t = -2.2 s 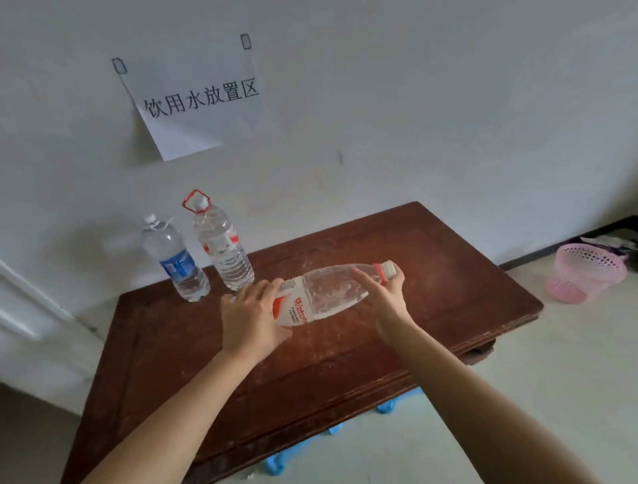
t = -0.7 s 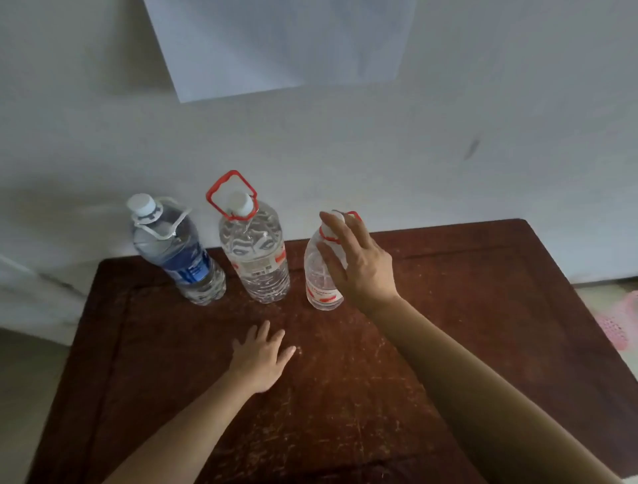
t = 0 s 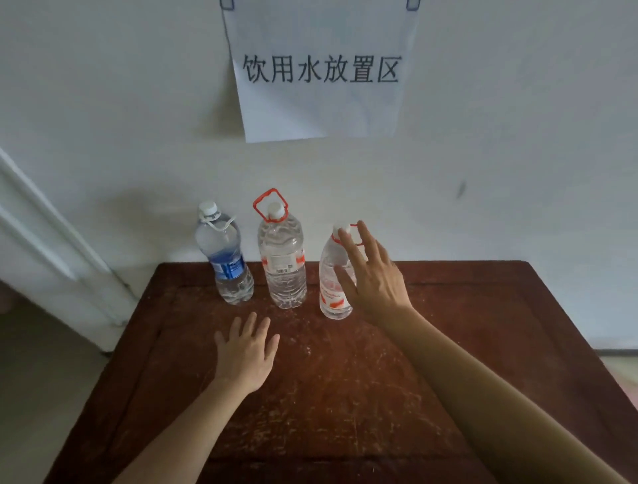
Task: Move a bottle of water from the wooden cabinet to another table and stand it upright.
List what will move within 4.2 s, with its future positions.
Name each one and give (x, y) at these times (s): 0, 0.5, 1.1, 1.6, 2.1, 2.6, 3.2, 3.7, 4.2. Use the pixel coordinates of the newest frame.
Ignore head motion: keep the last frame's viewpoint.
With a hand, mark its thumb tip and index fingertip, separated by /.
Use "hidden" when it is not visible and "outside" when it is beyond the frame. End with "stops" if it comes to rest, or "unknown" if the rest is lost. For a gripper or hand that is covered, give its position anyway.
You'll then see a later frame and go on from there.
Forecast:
left hand: (278, 333)/(267, 315) outside unknown
right hand: (337, 261)/(344, 225) outside/(157, 421) unknown

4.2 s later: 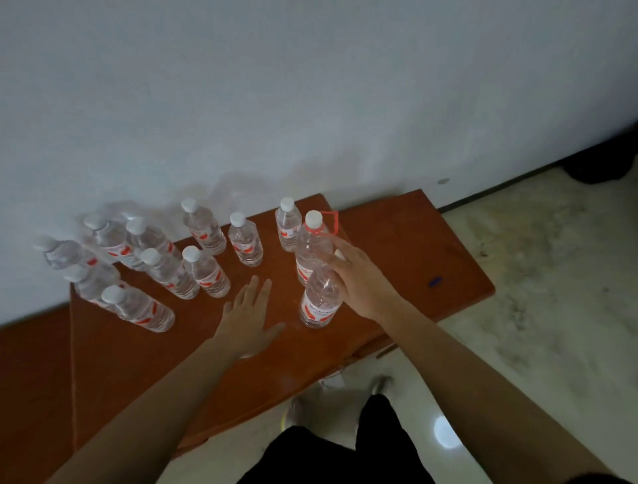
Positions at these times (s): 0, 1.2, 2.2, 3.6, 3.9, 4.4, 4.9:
large clear water bottle with red handle: (323, 294) (348, 319) (459, 369) hidden hidden hidden hidden
left hand: (286, 321)/(268, 276) (352, 320)/(352, 280) (462, 403)/(490, 359) unknown
right hand: (330, 274)/(314, 248) (393, 326)/(393, 283) (516, 479)/(556, 432) unknown

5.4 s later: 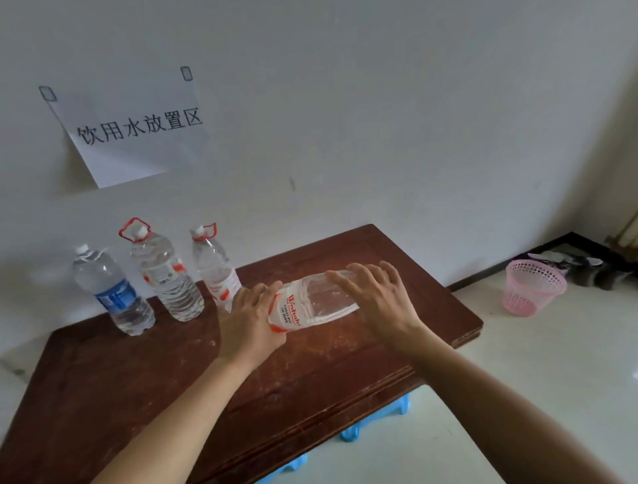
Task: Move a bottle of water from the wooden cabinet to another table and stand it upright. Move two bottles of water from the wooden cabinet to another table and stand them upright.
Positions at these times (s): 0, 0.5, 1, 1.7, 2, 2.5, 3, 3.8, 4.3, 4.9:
large clear water bottle with red handle: (302, 302) (307, 286) (315, 263) (265, 247) (266, 249) (268, 268) stops
left hand: (287, 337)/(277, 289) (301, 303)/(285, 271) (301, 278)/(294, 251) (255, 320)/(249, 315) (257, 327)/(249, 319) (222, 313)/(209, 310) outside unknown
right hand: (365, 324)/(335, 275) (356, 276)/(326, 251) (334, 247)/(317, 231) (251, 222)/(248, 212) (256, 223)/(254, 211) (235, 218)/(232, 208) outside unknown

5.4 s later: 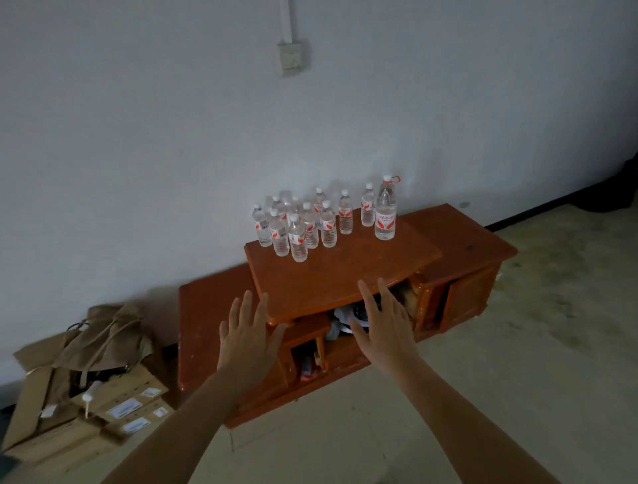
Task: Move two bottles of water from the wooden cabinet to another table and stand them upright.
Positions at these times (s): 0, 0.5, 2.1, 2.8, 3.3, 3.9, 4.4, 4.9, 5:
small water bottle with white cap: (279, 234) (279, 234) (302, 219) (589, 344) hidden hidden hidden hidden hidden
small water bottle with white cap: (297, 239) (297, 239) (354, 228) outside hidden hidden hidden hidden hidden
left hand: (283, 321)/(262, 292) (274, 240)/(258, 228) (305, 226)/(301, 209) (551, 357)/(631, 347) unknown
right hand: (349, 321)/(362, 284) (313, 237)/(323, 208) (347, 239)/(364, 224) outside unknown

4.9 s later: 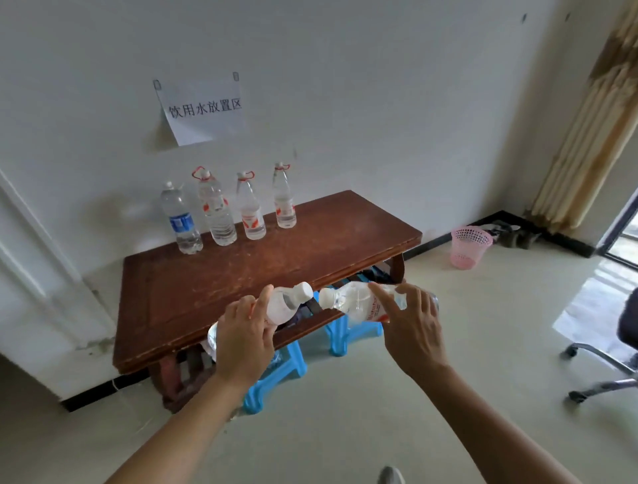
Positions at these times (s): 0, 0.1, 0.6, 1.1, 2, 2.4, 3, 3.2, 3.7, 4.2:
small water bottle with white cap: (260, 316) (284, 278) (308, 188) (308, 174) (317, 171) (319, 168) hidden hidden hidden hidden
small water bottle with white cap: (375, 302) (376, 271) (351, 197) (340, 178) (329, 177) (333, 161) hidden hidden hidden hidden
left hand: (270, 329)/(268, 290) (289, 298)/(286, 265) (309, 211)/(293, 194) (316, 189)/(303, 182) (316, 191)/(300, 188) (283, 195)/(269, 198) unknown
right hand: (390, 328)/(379, 287) (389, 297)/(379, 260) (359, 220)/(355, 191) (340, 191)/(346, 175) (325, 193)/(331, 180) (297, 180)/(293, 169) outside unknown

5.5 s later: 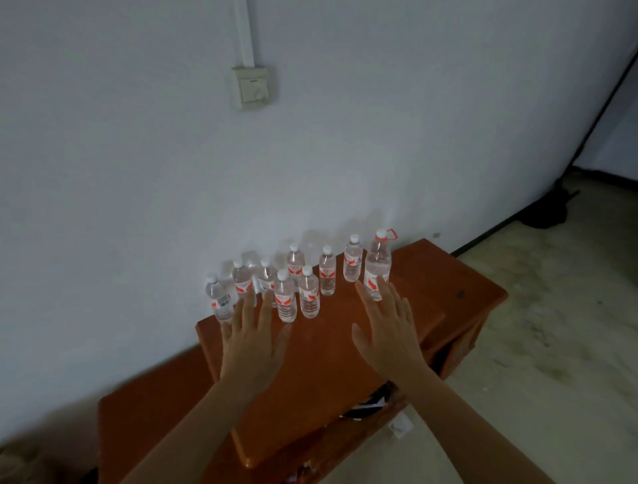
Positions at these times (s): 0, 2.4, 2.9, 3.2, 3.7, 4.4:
small water bottle with white cap: (285, 296) (398, 322) hidden hidden hidden hidden
small water bottle with white cap: (309, 292) (513, 419) hidden hidden hidden hidden
left hand: (289, 321)/(268, 289) (402, 343)/(394, 298) unknown
right hand: (353, 324)/(361, 279) (473, 425)/(529, 417) unknown

